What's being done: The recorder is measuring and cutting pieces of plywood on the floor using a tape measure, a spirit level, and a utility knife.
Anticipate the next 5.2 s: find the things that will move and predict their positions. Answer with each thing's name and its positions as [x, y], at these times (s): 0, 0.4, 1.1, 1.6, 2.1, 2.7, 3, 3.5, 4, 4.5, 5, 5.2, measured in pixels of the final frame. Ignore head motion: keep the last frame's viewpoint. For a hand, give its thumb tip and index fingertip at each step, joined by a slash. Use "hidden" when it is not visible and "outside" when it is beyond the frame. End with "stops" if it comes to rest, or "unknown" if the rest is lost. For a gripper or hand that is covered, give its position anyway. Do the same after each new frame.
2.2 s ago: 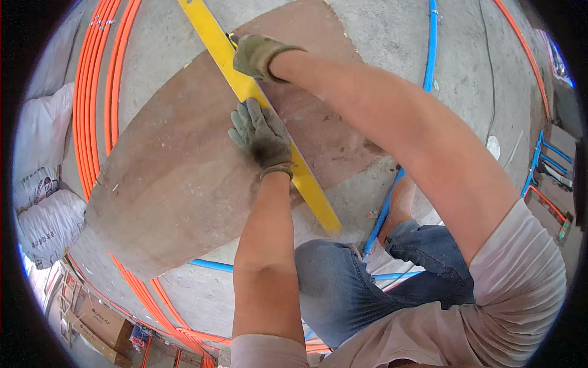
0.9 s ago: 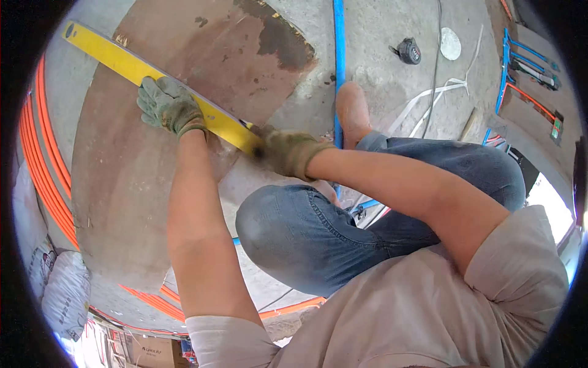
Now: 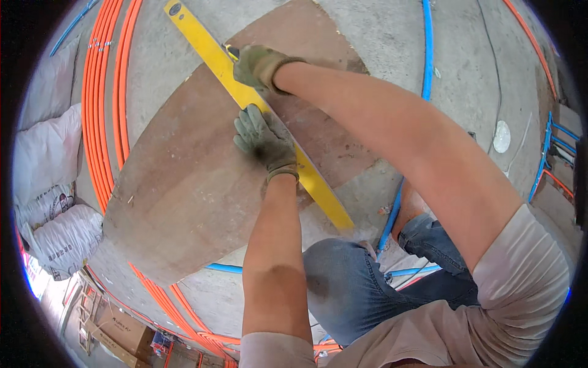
yellow spirit level: [255, 109] [253, 107] [268, 125] [270, 124] [273, 127] [269, 124] [271, 130] [209, 243] [267, 297] [257, 302] stops
black and yellow utility knife: [234, 53] [224, 54] [255, 86] [274, 108] [340, 194] [424, 189] [478, 184] [482, 225] [481, 271] stops
large plywood sheet: [230, 147] [230, 147] [230, 147] [230, 147] [230, 147] [230, 147] [230, 147] [236, 146] [231, 153] [238, 151] [222, 160] [212, 160]
left hand: [271, 116]/[253, 107] [272, 116]/[256, 106] [273, 114]/[253, 105] [275, 111]/[257, 102] [265, 110]/[252, 103] [267, 109]/[248, 103] [272, 110]/[237, 103] [242, 256]/[213, 258] [277, 290]/[265, 298] [270, 242]/[248, 235] [256, 281]/[240, 279] [261, 291]/[240, 289]
right hand: [239, 70]/[247, 71] [245, 72]/[242, 70] [243, 78]/[243, 72] [270, 134]/[272, 127] [339, 212]/[339, 201] [384, 149]/[382, 138] [445, 136]/[449, 122] [373, 94]/[380, 77] [352, 76]/[364, 67] [379, 81]/[370, 77] [380, 92]/[358, 90] [358, 104]/[333, 97]

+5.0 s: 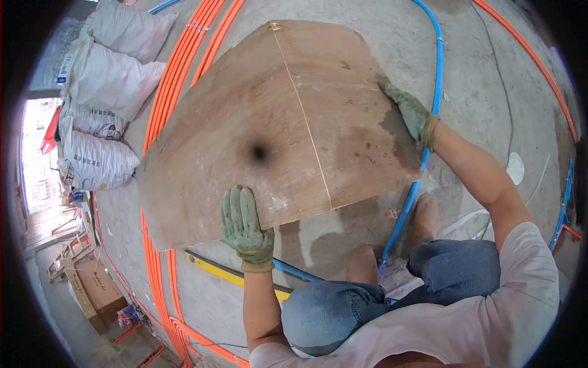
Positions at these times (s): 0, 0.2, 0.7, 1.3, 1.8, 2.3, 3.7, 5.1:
large plywood sheet: [266, 133] [259, 129] [276, 132] [265, 155] [253, 157] [228, 147] [195, 137] [195, 137]
small stained plywood piece: hidden hidden hidden hidden [386, 117] [422, 110] [301, 117] [325, 135]
left hand: [257, 209]/[246, 190] [258, 209]/[243, 189] [292, 211]/[286, 187] [318, 205]/[319, 183] [313, 207]/[308, 185] [279, 186]/[273, 161] [289, 150]/[292, 143] [294, 171]/[301, 161]
right hand: [385, 86]/[373, 91] [369, 92]/[355, 94] [401, 77]/[391, 84] [354, 113]/[359, 104] [419, 106]/[411, 99] [462, 113]/[451, 109] [400, 122]/[389, 124] [403, 115]/[393, 110]

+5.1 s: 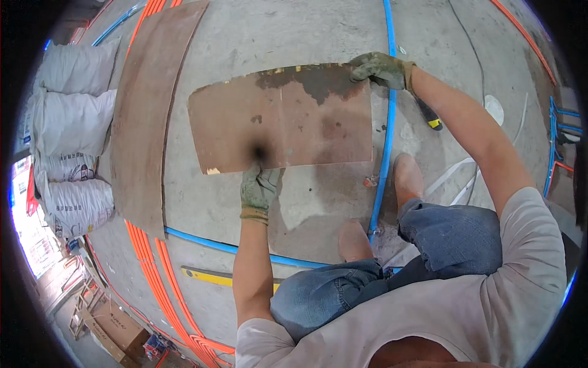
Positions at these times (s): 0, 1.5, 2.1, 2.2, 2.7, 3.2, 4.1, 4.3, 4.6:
yellow spirit level: [234, 281] [261, 282] [233, 282] [208, 251] [242, 133] [257, 117] [266, 116] [267, 118] [271, 120]
black and yellow utility knife: [428, 112] [422, 103] stops
small stained plywood piece: [283, 118] [279, 129] [279, 129] [279, 129] [286, 113] [294, 106] [305, 109] stops
left hand: [258, 161]/[263, 150] [303, 262]/[296, 267] [248, 274]/[241, 280] [232, 249]/[224, 252] [252, 118]/[232, 119] [268, 112]/[256, 120] [284, 123]/[250, 120] [283, 121]/[251, 118] [283, 119]/[254, 114]
right hand: [358, 78]/[346, 75] [425, 114]/[431, 99] [371, 110]/[363, 90] [350, 122]/[336, 102] [342, 113]/[332, 94] [351, 114]/[345, 90] [434, 121]/[439, 104] [433, 125]/[436, 106] [426, 119]/[432, 106]

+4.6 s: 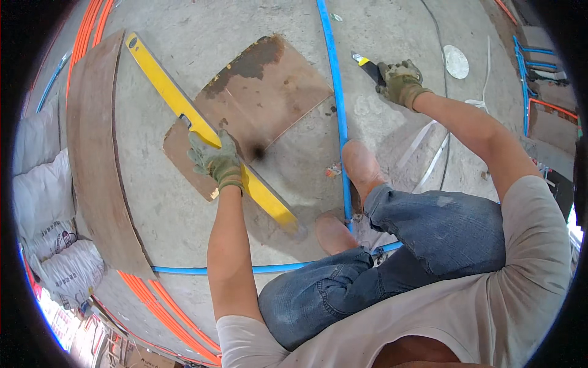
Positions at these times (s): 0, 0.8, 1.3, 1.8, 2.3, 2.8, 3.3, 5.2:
yellow spirit level: [210, 136] [212, 128] [207, 129] [207, 129] [207, 125] [206, 123] [201, 119] [207, 116]
black and yellow utility knife: [373, 71] [393, 127] stops
black tape measure: hidden [406, 77] [341, 117] [343, 78] [339, 58] [307, 42] [305, 43] [322, 31]
left hand: [223, 130]/[193, 134] [229, 121]/[195, 124] [313, 120]/[321, 112] [240, 116]/[245, 113] [223, 120]/[193, 117] [231, 125]/[200, 120] [226, 115]/[203, 104] [224, 117]/[192, 113]
right hand: [381, 86]/[385, 70] [403, 94]/[408, 63] [347, 130]/[328, 93] [325, 89]/[320, 78] [315, 62]/[314, 62] [292, 45]/[292, 45] [290, 47]/[290, 45] [303, 35]/[304, 34]

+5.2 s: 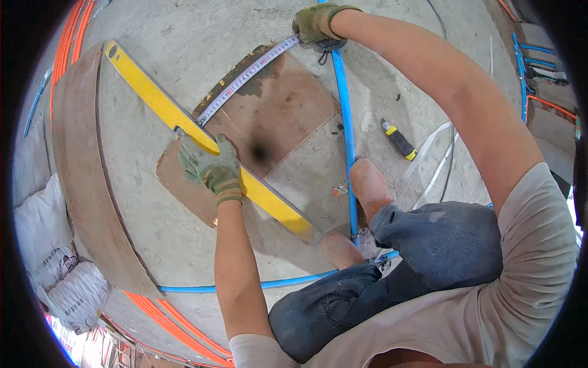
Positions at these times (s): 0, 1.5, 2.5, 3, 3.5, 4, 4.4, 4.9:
black tape measure: [329, 40] [374, 81] [367, 79] [368, 78] [350, 38] [331, 37] stops
right hand: [305, 42]/[305, 40] [353, 83]/[354, 80] [348, 78]/[347, 72] [350, 81]/[351, 76] [327, 43]/[330, 48] [312, 38]/[314, 39] [308, 40]/[308, 40] [307, 39]/[307, 40]

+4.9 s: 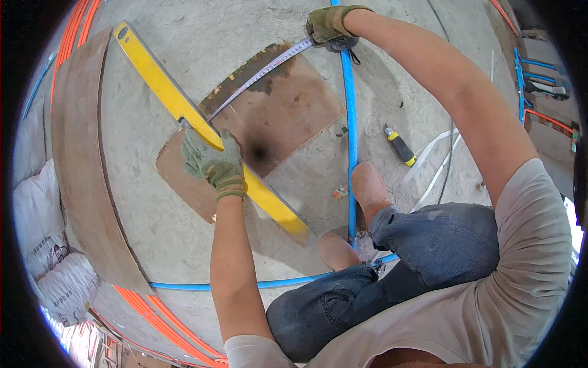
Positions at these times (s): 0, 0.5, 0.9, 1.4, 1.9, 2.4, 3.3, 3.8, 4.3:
black tape measure: [342, 41] [341, 41] [386, 56] [382, 85] [368, 87] [368, 86] [369, 84] [389, 60] [348, 35]
right hand: [317, 42]/[317, 42] [332, 45]/[336, 46] [359, 59]/[364, 63] [358, 91]/[362, 89] [350, 87]/[350, 80] [347, 86]/[350, 77] [348, 84]/[349, 76] [364, 67]/[362, 67] [337, 40]/[336, 36]

